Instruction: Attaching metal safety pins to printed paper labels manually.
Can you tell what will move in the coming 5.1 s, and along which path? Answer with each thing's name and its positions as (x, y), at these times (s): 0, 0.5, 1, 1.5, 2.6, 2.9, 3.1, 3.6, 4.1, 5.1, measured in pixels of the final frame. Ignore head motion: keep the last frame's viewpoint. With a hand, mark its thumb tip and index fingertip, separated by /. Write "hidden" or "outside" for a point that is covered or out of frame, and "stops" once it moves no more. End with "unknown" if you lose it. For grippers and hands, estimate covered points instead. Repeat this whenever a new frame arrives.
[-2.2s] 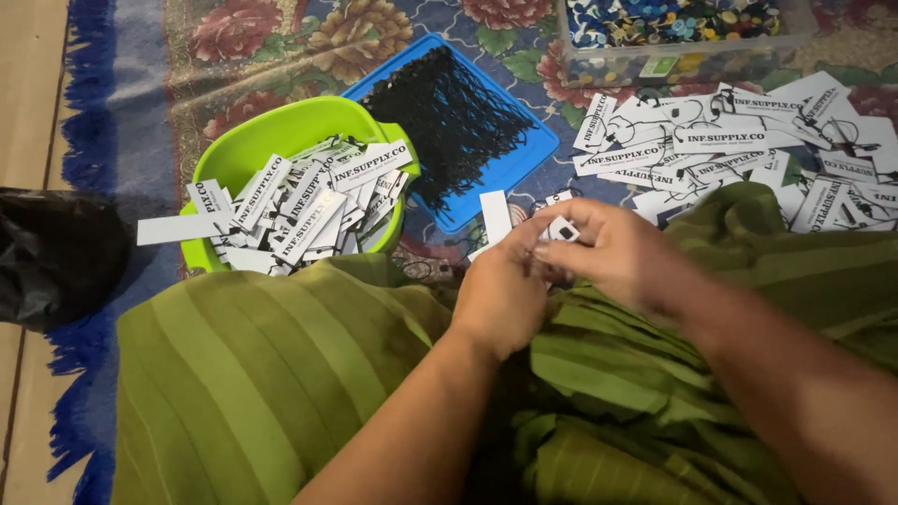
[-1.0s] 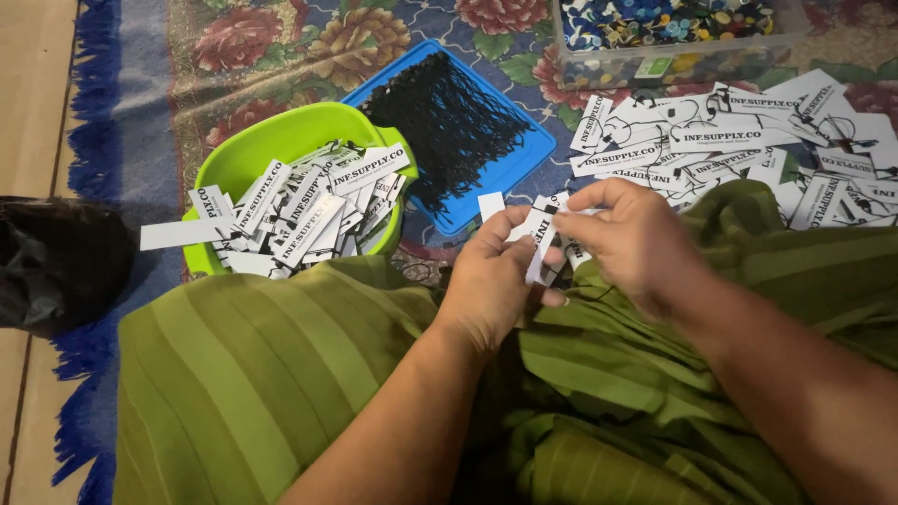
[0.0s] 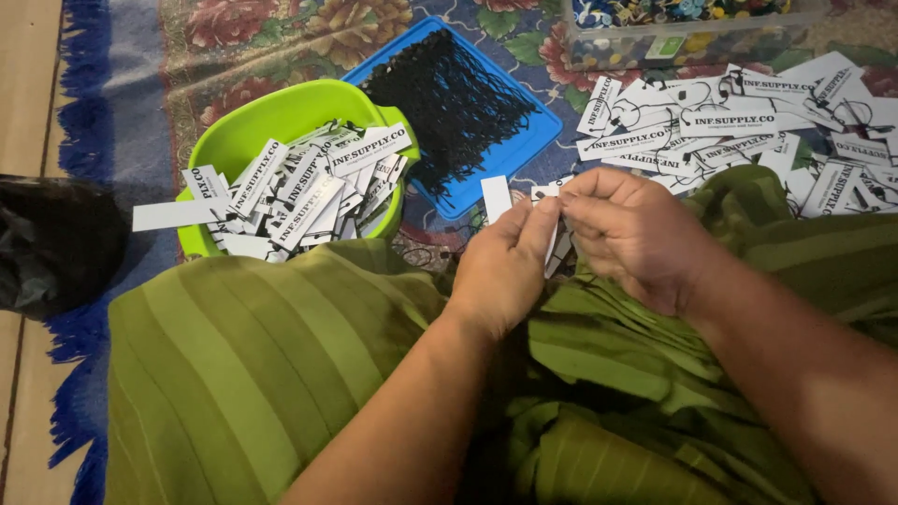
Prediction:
white printed paper label: (549, 229) (544, 252) (539, 242) (529, 243) (531, 248) (528, 249) (534, 282) (535, 250) (523, 279) (544, 274)
left hand: (550, 206)/(533, 208) (553, 218)/(553, 222) (532, 211)/(537, 227) (525, 202)/(543, 233) (517, 210)/(533, 221) (522, 214)/(527, 214) (539, 216)/(549, 225) (530, 230)/(537, 240) (516, 226)/(528, 233) (537, 236)/(546, 231)
right hand: (566, 202)/(555, 203) (554, 220)/(547, 225) (552, 223)/(548, 226) (546, 233)/(538, 235) (548, 230)/(538, 233) (541, 229)/(535, 235) (535, 226)/(528, 237) (548, 232)/(549, 239) (538, 236)/(527, 225) (556, 220)/(556, 226)

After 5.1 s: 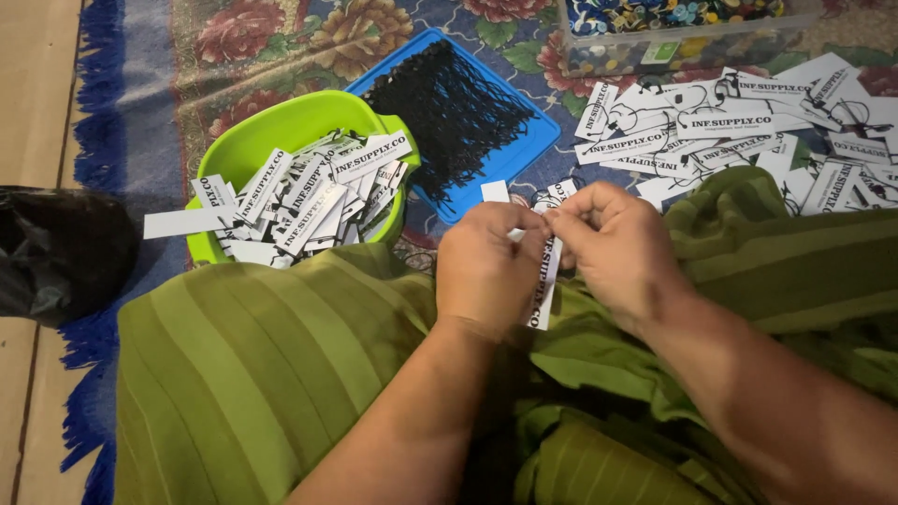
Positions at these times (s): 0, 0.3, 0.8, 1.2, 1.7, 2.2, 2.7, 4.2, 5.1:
white printed paper label: (544, 274) (547, 234) (303, 158) (263, 232) stops
white printed paper label: hidden hidden hidden hidden (528, 263) (511, 257) (517, 175) (507, 258) (497, 261)
left hand: (536, 236)/(544, 231) (545, 256)/(532, 225) (316, 175)/(311, 178) (369, 171)/(362, 180) (525, 294)/(516, 279) (516, 281)/(484, 255) (517, 227)/(478, 190) (493, 201)/(499, 208) (512, 219)/(503, 210)
right hand: (555, 219)/(555, 226) (559, 205)/(564, 213) (540, 272)/(531, 260) (536, 288)/(528, 281) (547, 294)/(531, 284) (529, 288)/(501, 265) (558, 221)/(554, 201) (532, 219)/(536, 229) (531, 240)/(529, 239)

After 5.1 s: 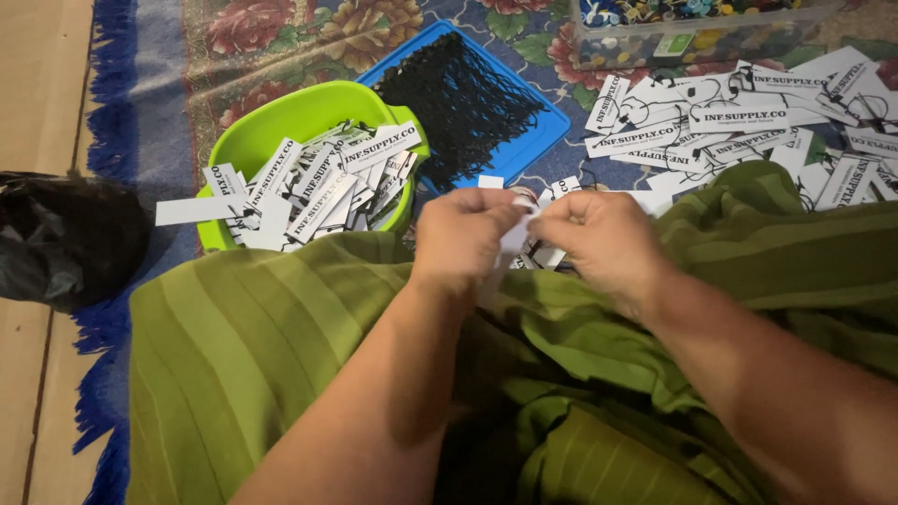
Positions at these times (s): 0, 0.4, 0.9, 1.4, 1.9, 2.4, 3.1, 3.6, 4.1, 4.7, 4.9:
white printed paper label: (505, 252) (528, 263) (529, 218) (516, 252) (522, 243) (539, 232) (530, 239) (512, 259) (518, 225) (540, 236) (553, 211)
left hand: (520, 210)/(511, 201) (550, 212)/(530, 211) (553, 221)/(523, 208) (535, 197)/(534, 213) (542, 198)/(525, 199) (533, 193)/(534, 194) (528, 194)/(525, 197) (549, 202)/(529, 206) (536, 216)/(525, 221) (537, 197)/(533, 217) (542, 206)/(535, 229)
right hand: (540, 230)/(537, 230) (546, 209)/(545, 217) (549, 198)/(552, 218) (549, 206)/(550, 207) (548, 199)/(545, 202) (554, 201)/(551, 203) (554, 191)/(574, 214) (543, 216)/(544, 216) (538, 219)/(539, 219) (543, 223)/(543, 227) (548, 212)/(546, 232)

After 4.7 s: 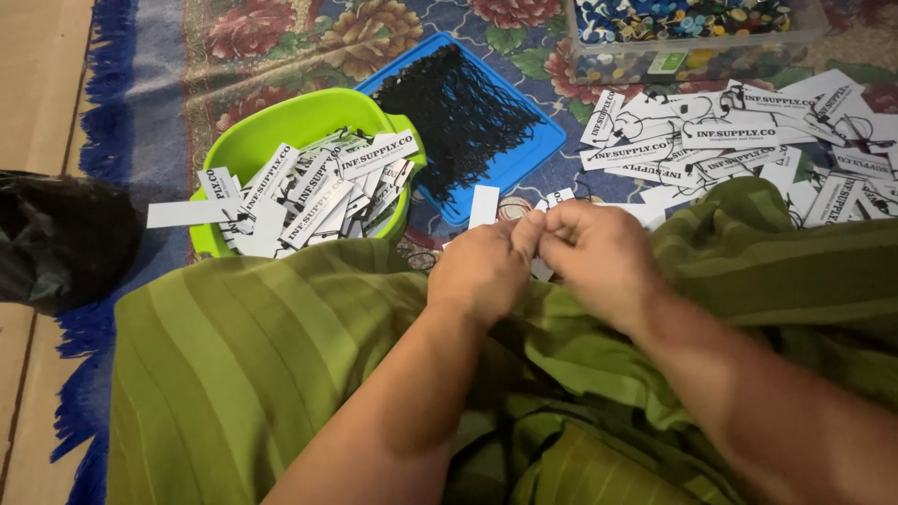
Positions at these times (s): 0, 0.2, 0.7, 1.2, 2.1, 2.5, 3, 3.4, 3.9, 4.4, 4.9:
white printed paper label: (535, 252) (547, 228) (525, 255) (528, 246) (402, 178) (310, 190) (322, 193) stops
white printed paper label: hidden hidden hidden hidden hidden (539, 261) (514, 243) (509, 228) (522, 230) (487, 224) (465, 210)
left hand: (532, 215)/(528, 234) (537, 224)/(530, 245) (531, 277)/(512, 244) (529, 227)/(514, 226) (362, 162)/(365, 164) (304, 155)/(291, 205) (495, 214)/(464, 212) (477, 220)/(467, 208) (536, 255)/(507, 229) (491, 207)/(492, 199) (466, 204)/(465, 199)
right hand: (538, 240)/(537, 243) (543, 229)/(540, 249) (542, 243)/(539, 242) (544, 221)/(540, 224) (546, 263)/(546, 248) (545, 278)/(546, 261) (545, 247)/(531, 231) (535, 248)/(526, 228) (540, 226)/(536, 214) (539, 248)/(534, 243) (573, 232)/(565, 233)

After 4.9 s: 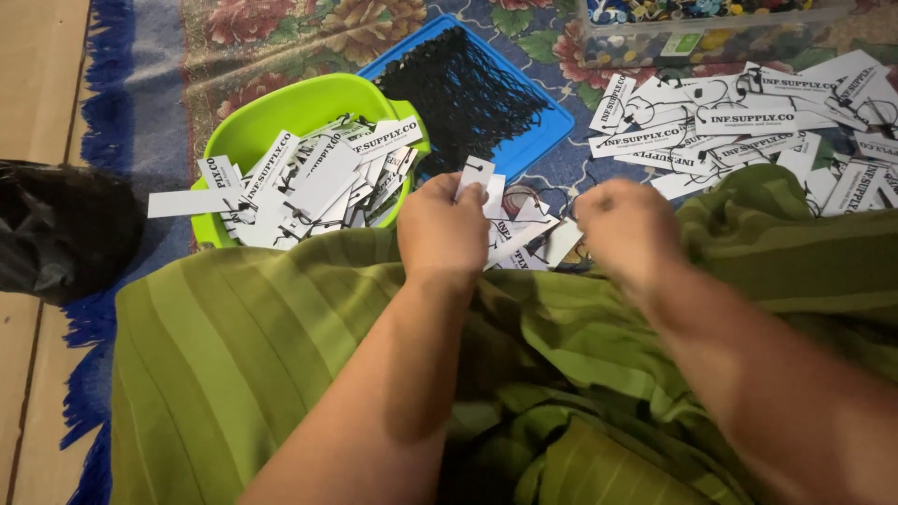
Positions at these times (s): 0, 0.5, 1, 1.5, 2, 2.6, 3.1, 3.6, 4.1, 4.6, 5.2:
white printed paper label: (473, 196) (500, 270) (512, 254) (486, 253) (518, 286) stops
white printed paper label: hidden hidden hidden (534, 239) (518, 235) (508, 215) (523, 245) (504, 259) (511, 260) (507, 233) (515, 255)
left hand: (473, 191)/(472, 185) (511, 226)/(509, 222) (498, 217)/(500, 214) (412, 188)/(419, 170) (514, 251)/(494, 212) (501, 210)/(495, 203) (533, 194)/(536, 214) (507, 194)/(511, 208) (515, 206)/(525, 220) (500, 196)/(505, 200) (534, 198)/(535, 212)
right hand: (583, 219)/(574, 220) (607, 163)/(614, 172) (533, 248)/(534, 233) (552, 236)/(551, 219) (552, 234)/(543, 227) (537, 220)/(526, 217) (529, 215)/(526, 212) (533, 217)/(530, 213) (532, 223)/(528, 221) (527, 223)/(528, 224) (520, 225)/(525, 223)

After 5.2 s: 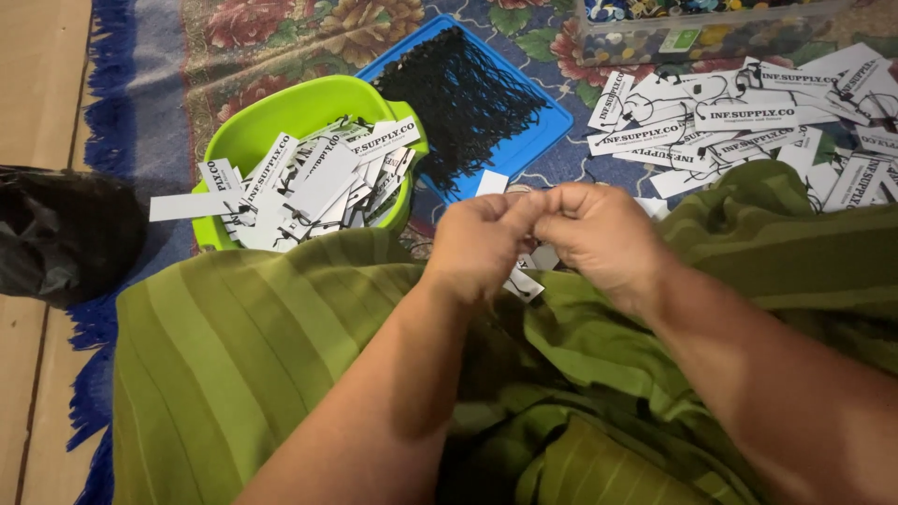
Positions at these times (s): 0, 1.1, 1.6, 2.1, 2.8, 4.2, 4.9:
white printed paper label: (516, 252) (502, 258) (522, 251) (500, 267) (500, 276) (492, 290) (501, 275)
left hand: (535, 195)/(536, 209) (507, 192)/(512, 209) (535, 188)/(527, 211) (501, 192)/(508, 221) (520, 218)/(515, 229) (503, 241)/(515, 257) (513, 236)/(502, 227)
right hand: (520, 222)/(525, 220) (533, 212)/(527, 210) (525, 217)/(526, 217) (526, 232)/(527, 226) (538, 232)/(533, 230) (525, 261)/(524, 260) (532, 241)/(527, 239)

